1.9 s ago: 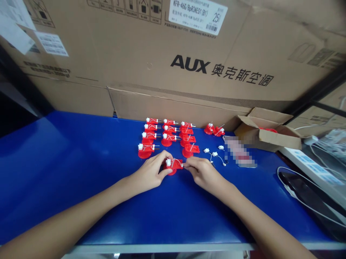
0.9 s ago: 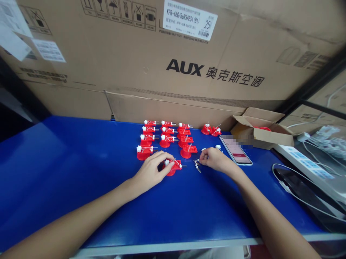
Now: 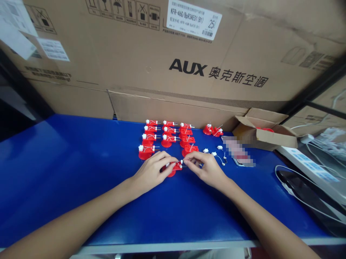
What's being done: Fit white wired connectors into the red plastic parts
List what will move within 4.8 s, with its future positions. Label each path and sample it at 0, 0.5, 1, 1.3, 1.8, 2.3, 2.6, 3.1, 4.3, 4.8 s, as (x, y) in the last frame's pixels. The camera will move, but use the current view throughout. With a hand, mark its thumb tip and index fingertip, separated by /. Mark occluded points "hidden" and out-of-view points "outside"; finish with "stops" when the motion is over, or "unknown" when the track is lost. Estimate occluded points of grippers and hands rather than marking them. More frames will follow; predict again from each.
red plastic part with white connector: (174, 168) (173, 169) (171, 171) stops
small metal pin with white cap: (182, 162) (180, 165) (179, 166) (178, 167) (178, 167) (178, 170) (178, 169) (178, 171) stops
left hand: (173, 165)/(178, 162) (174, 166)/(178, 164) (175, 167)/(178, 165) (175, 167)/(179, 169) (175, 165)/(179, 170) (178, 165)/(177, 173) (178, 165)/(177, 173) (177, 167)/(177, 173) stops
right hand: (186, 162)/(184, 163) (185, 164)/(182, 166) (184, 167)/(180, 168) (185, 168)/(180, 168) (185, 169)/(179, 170) (185, 170)/(178, 171) (186, 171)/(181, 170) (180, 172)/(180, 176) (182, 174)/(177, 178) (181, 174)/(177, 178)

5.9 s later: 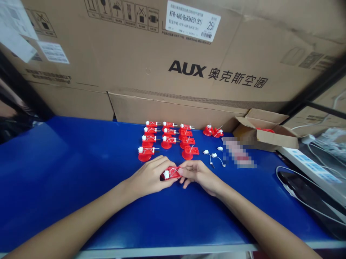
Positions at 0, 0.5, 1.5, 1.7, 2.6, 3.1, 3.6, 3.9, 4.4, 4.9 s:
red plastic part with white connector: (171, 173) (176, 170) (170, 154) stops
red plastic part: (185, 135) (185, 135) (185, 135) (185, 135) (186, 131) (199, 149) (180, 172) (180, 173) (179, 171) (176, 173)
white wired connector: (206, 152) (206, 152) (206, 152) (206, 152) (206, 152) (206, 152) (206, 152) (206, 152) (210, 147) (192, 165)
left hand: (175, 178)/(177, 171) (177, 177)/(178, 163) (169, 155)/(170, 150) (168, 154)/(170, 148) (171, 163)/(175, 158) (176, 175)/(181, 166) (179, 179)/(179, 168) (177, 178)/(178, 168) (178, 178)/(177, 166) (179, 180)/(180, 162)
right hand: (178, 171)/(177, 173) (181, 167)/(184, 171) (195, 149)/(195, 155) (198, 147)/(197, 152) (190, 127)/(190, 129) (209, 145)/(207, 148) (198, 158)/(195, 157) (208, 149)/(208, 148) (208, 147)/(208, 146) (196, 167)/(194, 162)

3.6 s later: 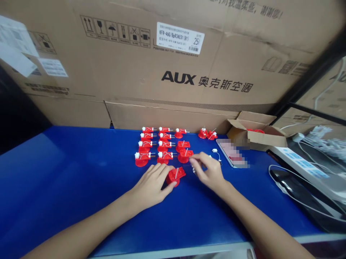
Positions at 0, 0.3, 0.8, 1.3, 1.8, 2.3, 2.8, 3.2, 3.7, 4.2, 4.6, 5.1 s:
red plastic part: (176, 176) (175, 176) (175, 174) (171, 176) (169, 177) (169, 178) (170, 179) (169, 190) (168, 197) (168, 196) (169, 187) (168, 175)
white wired connector: (200, 155) (200, 155) (204, 149) (185, 168) (182, 171) (178, 176) (177, 178) (177, 188) (177, 194) (176, 193) (176, 187) (168, 173)
left hand: (175, 182)/(175, 171) (173, 182)/(174, 171) (174, 181)/(173, 170) (175, 183)/(175, 166) (175, 185)/(175, 169) (175, 185)/(176, 171) (177, 188)/(177, 172) (175, 197)/(176, 181) (174, 206)/(177, 187) (175, 205)/(176, 186) (176, 198)/(179, 179) (172, 182)/(171, 168)
right hand: (193, 161)/(189, 160) (202, 151)/(203, 151) (202, 150)/(203, 149) (190, 169)/(188, 165) (185, 173)/(185, 168) (182, 182)/(180, 174) (183, 179)/(179, 177) (179, 188)/(176, 175) (179, 197)/(172, 179) (179, 196)/(172, 180) (178, 189)/(173, 175) (184, 167)/(176, 168)

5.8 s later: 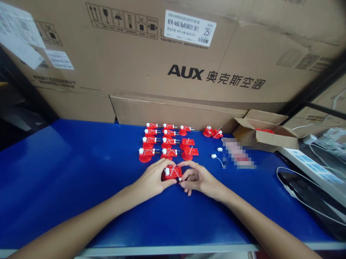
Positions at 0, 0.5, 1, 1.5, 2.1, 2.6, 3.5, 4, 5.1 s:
small metal pin with white cap: hidden hidden hidden hidden hidden hidden (197, 165) (191, 159) (181, 170)
left hand: (175, 180)/(176, 168) (176, 178)/(177, 169) (176, 178)/(176, 169) (176, 179)/(177, 169) (177, 180)/(177, 170) (177, 180)/(177, 170) (174, 168)/(172, 168) (174, 170)/(177, 170) (178, 171)/(181, 167)
right hand: (181, 185)/(178, 167) (185, 176)/(184, 169) (182, 181)/(184, 182) (183, 173)/(184, 172) (184, 175)/(182, 175) (187, 176)/(182, 179) (201, 166)/(199, 166) (196, 161)/(193, 161) (188, 172)/(181, 171)

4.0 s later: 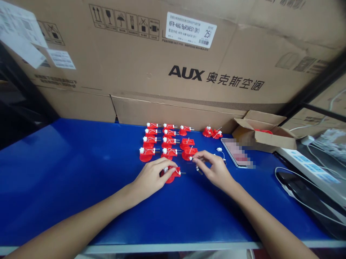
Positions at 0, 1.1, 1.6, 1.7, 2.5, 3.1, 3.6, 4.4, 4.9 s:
red plastic part: (172, 173) (173, 174) (172, 175) (172, 175) (171, 177) (171, 177) (170, 179) stops
small metal pin with white cap: (191, 158) (181, 169) (180, 169) (181, 169) (180, 172) (180, 173) stops
left hand: (174, 169)/(177, 169) (178, 170)/(181, 166) (179, 169)/(182, 172) (179, 170)/(182, 172) (180, 169)/(180, 175) (180, 170)/(179, 176) (180, 171)/(178, 178) (179, 173)/(176, 180) (178, 173)/(175, 180)
right hand: (195, 160)/(193, 160) (188, 171)/(182, 170) (188, 172)/(180, 171) (188, 171)/(180, 172) (183, 176)/(182, 177) (183, 175)/(182, 178) (185, 175)/(180, 179) (184, 177)/(180, 180) (184, 178)/(179, 180)

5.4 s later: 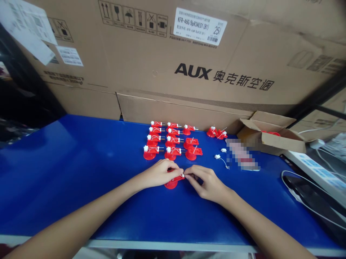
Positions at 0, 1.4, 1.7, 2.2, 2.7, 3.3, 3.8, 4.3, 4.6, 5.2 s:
red plastic part: (174, 180) (192, 130) (190, 133) stops
red plastic part: (191, 143) (191, 143) (191, 143) (191, 143) (191, 143) (191, 143) (191, 143) (192, 143) (201, 142) (185, 173)
white wired connector: hidden (191, 127) (185, 132) stops
left hand: (183, 171)/(182, 178) (165, 148)/(167, 150) (169, 153)/(170, 156) (171, 156)/(171, 160) (175, 165)/(176, 168) (177, 173)/(183, 172) (177, 173)/(183, 173) (178, 174)/(184, 174) (177, 174)/(184, 174) (185, 181)/(184, 165)
right hand: (188, 177)/(184, 177) (197, 131)/(197, 127) (192, 135)/(190, 133) (210, 134)/(209, 134) (212, 147)/(211, 149) (203, 147)/(196, 143) (204, 147)/(202, 147) (201, 148)/(195, 142) (207, 146)/(203, 143) (195, 180)/(188, 174)

